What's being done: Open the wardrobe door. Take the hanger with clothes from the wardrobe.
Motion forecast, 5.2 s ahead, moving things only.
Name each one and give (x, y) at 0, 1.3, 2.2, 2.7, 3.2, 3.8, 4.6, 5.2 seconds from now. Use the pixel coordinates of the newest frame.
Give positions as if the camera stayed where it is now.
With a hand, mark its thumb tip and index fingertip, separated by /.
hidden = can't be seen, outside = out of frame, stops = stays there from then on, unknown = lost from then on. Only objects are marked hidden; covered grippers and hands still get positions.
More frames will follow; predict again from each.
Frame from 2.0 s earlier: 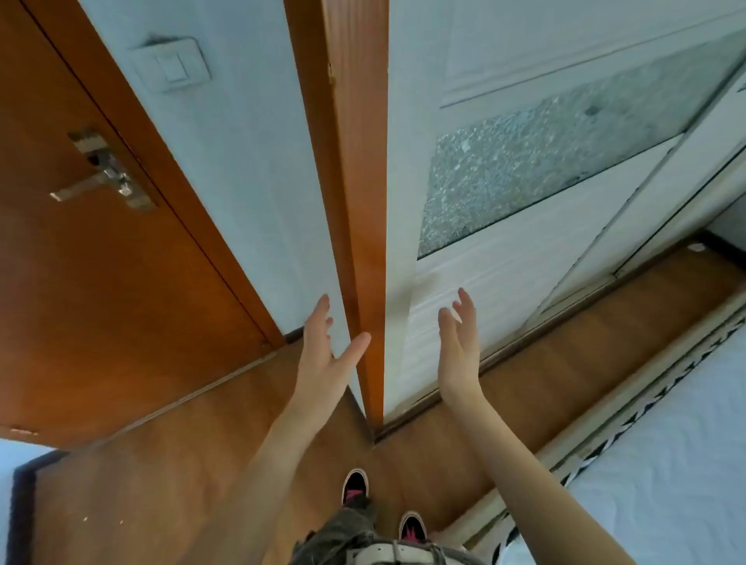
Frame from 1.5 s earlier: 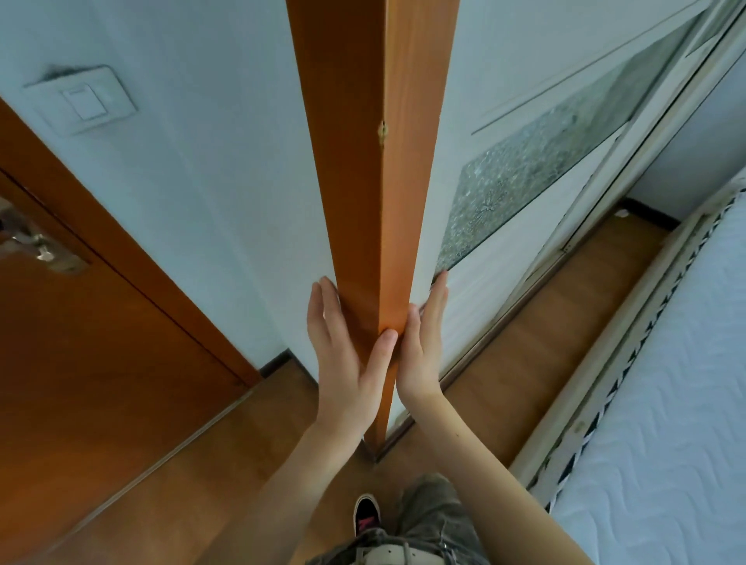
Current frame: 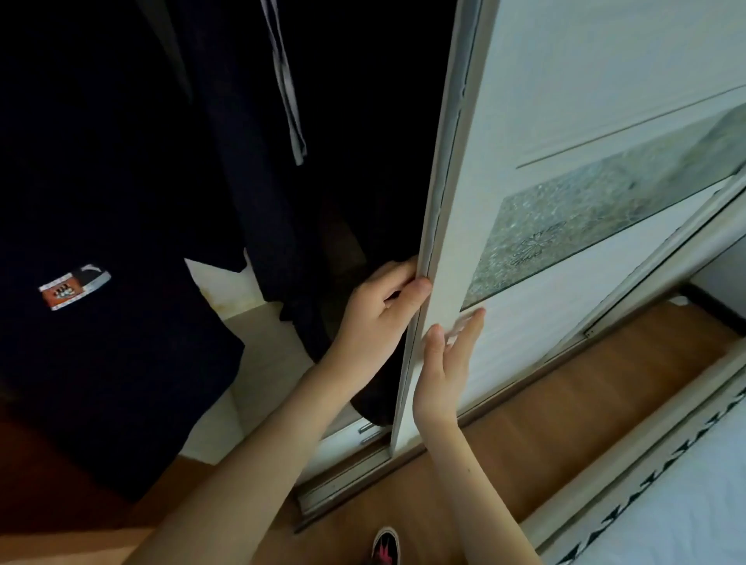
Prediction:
white sliding wardrobe door: (583, 221) outside hidden hidden hidden (682, 430) (682, 430) hidden
dark navy shorts on a purple hanger: (105, 291) (105, 291) (105, 291) (53, 111) (61, 133) (141, 317) outside hidden
black Li-Ning T-shirt on a blue hanger: (251, 175) (251, 175) (251, 175) (248, 129) (255, 103) (352, 318) hidden hidden
left hand: (422, 281)/(434, 256) (627, 189)/(627, 201) (64, 205)/(112, 168) unknown
right hand: (436, 325)/(478, 307) (606, 241)/(629, 235) (283, 159)/(233, 144) outside outside (286, 74)/(247, 106) unknown

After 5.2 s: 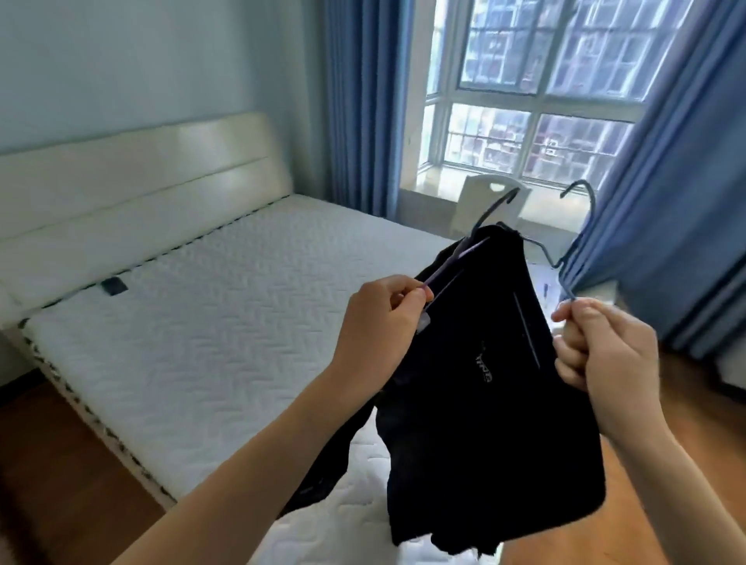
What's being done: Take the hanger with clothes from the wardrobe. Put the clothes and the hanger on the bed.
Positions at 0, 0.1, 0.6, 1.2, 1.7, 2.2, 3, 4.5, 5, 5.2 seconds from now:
dark navy shorts on a purple hanger: (379, 396) (385, 389) (415, 418) (443, 390) (360, 365) (313, 368) (279, 345) (233, 323) (216, 336) (192, 361)
black Li-Ning T-shirt on a blue hanger: (501, 431) (511, 433) (504, 530) (432, 432) (360, 424) (307, 405) (263, 375) (210, 350) (204, 345) (197, 332)
left hand: (421, 287)/(436, 295) (440, 284)/(455, 291) (477, 312)/(490, 321) (423, 313)/(427, 312) (294, 377)/(294, 380) (248, 370)/(249, 371) (204, 355)/(207, 355) (151, 340)/(152, 346) (147, 338)/(149, 344) (150, 333)/(154, 332)
right hand: (577, 303)/(560, 323) (596, 312)/(573, 327) (680, 388)/(627, 385) (481, 337)/(459, 338) (312, 390)/(304, 395) (282, 384)/(278, 390) (225, 364)/(221, 366) (173, 347)/(171, 351) (166, 338)/(163, 341) (181, 325)/(175, 326)

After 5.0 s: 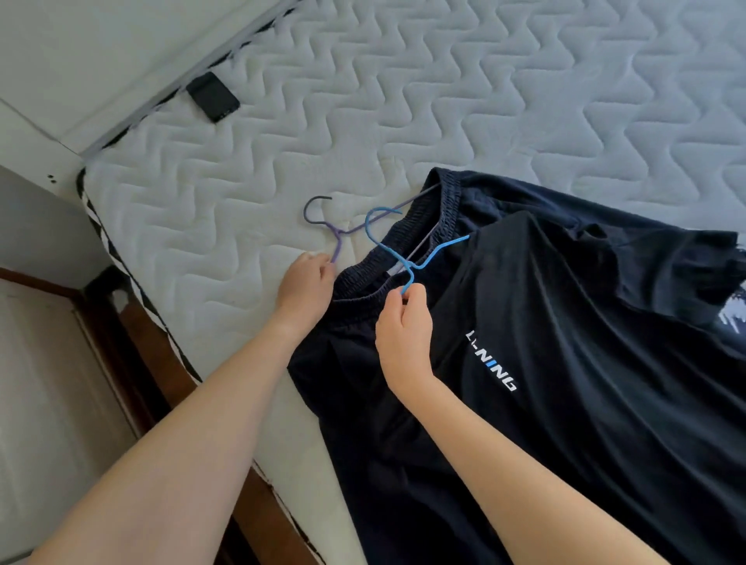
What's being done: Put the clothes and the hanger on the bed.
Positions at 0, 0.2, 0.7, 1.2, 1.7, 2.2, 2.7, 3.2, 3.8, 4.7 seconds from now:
dark navy shorts on a purple hanger: (455, 245) (433, 326) (499, 347) stops
black Li-Ning T-shirt on a blue hanger: (606, 408) (708, 476) outside hidden hidden hidden outside outside hidden hidden
left hand: (325, 264)/(329, 275) (358, 287)/(360, 273) unknown
right hand: (393, 292)/(390, 307) (538, 332)/(535, 351) unknown

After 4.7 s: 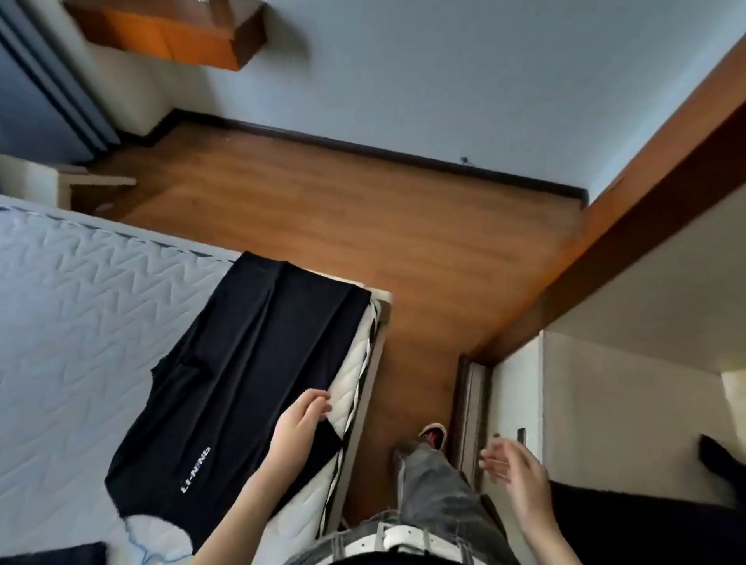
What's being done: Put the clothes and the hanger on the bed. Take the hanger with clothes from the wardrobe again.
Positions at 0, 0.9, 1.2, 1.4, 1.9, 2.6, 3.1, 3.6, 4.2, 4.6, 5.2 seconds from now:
black drawstring trousers on a purple hanger: (641, 524) (641, 524) (641, 524) (641, 524) outside outside (616, 334) (427, 293) (357, 204) (349, 191) (304, 173)
grey cat-print T-shirt on a blue hanger: hidden hidden hidden hidden hidden hidden outside (563, 292) (458, 116) (430, 80) (332, 42)
left hand: (322, 402)/(334, 404) (613, 299)/(635, 301) outside unknown
right hand: (504, 444)/(487, 448) outside outside unknown

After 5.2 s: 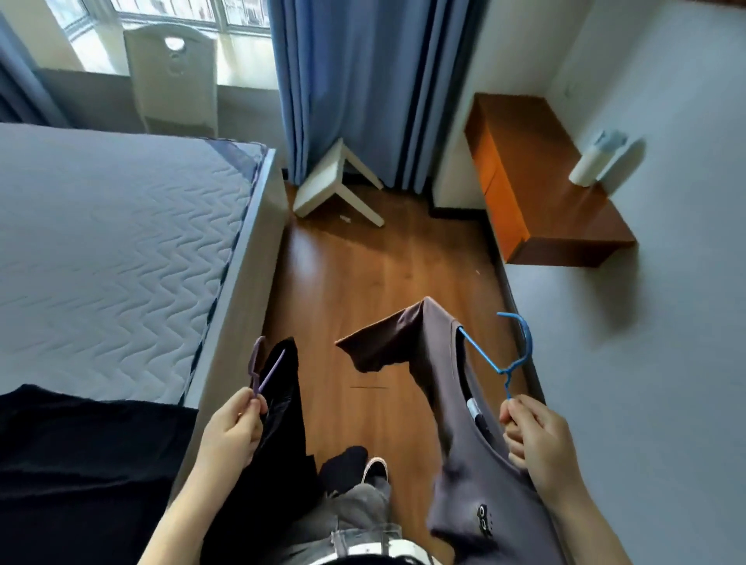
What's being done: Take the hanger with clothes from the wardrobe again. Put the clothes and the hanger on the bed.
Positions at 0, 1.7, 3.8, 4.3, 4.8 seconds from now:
black drawstring trousers on a purple hanger: (268, 478) (97, 188) (109, 325) stops
grey cat-print T-shirt on a blue hanger: (484, 483) (236, 134) (202, 151) (189, 181) (180, 190)
left hand: (254, 401)/(262, 419) outside (87, 237)/(75, 241) stops
right hand: (506, 403)/(506, 429) (182, 53)/(181, 56) (104, 123)/(96, 123) (72, 160)/(70, 165) (72, 176)/(75, 180)

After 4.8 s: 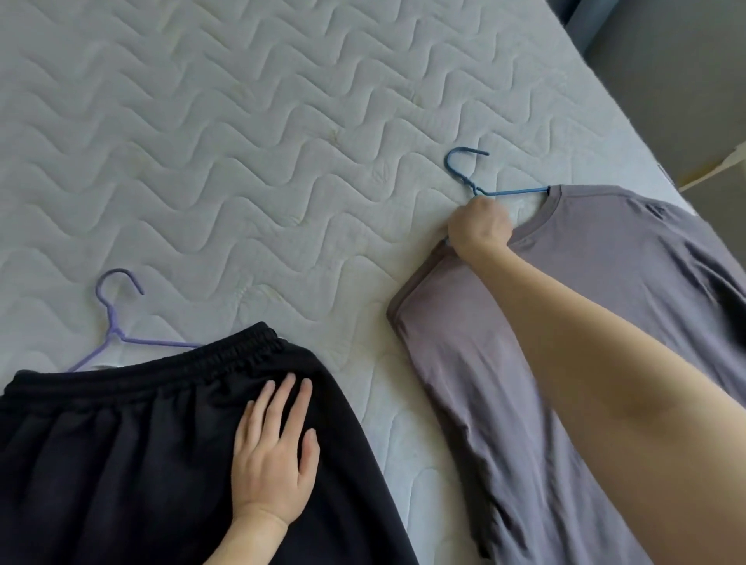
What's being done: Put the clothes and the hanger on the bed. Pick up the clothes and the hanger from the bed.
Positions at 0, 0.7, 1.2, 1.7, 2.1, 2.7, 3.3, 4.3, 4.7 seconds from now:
grey cat-print T-shirt on a blue hanger: (583, 361) (636, 423) stops
right hand: (475, 213)/(471, 216) (515, 379)/(498, 398) unknown

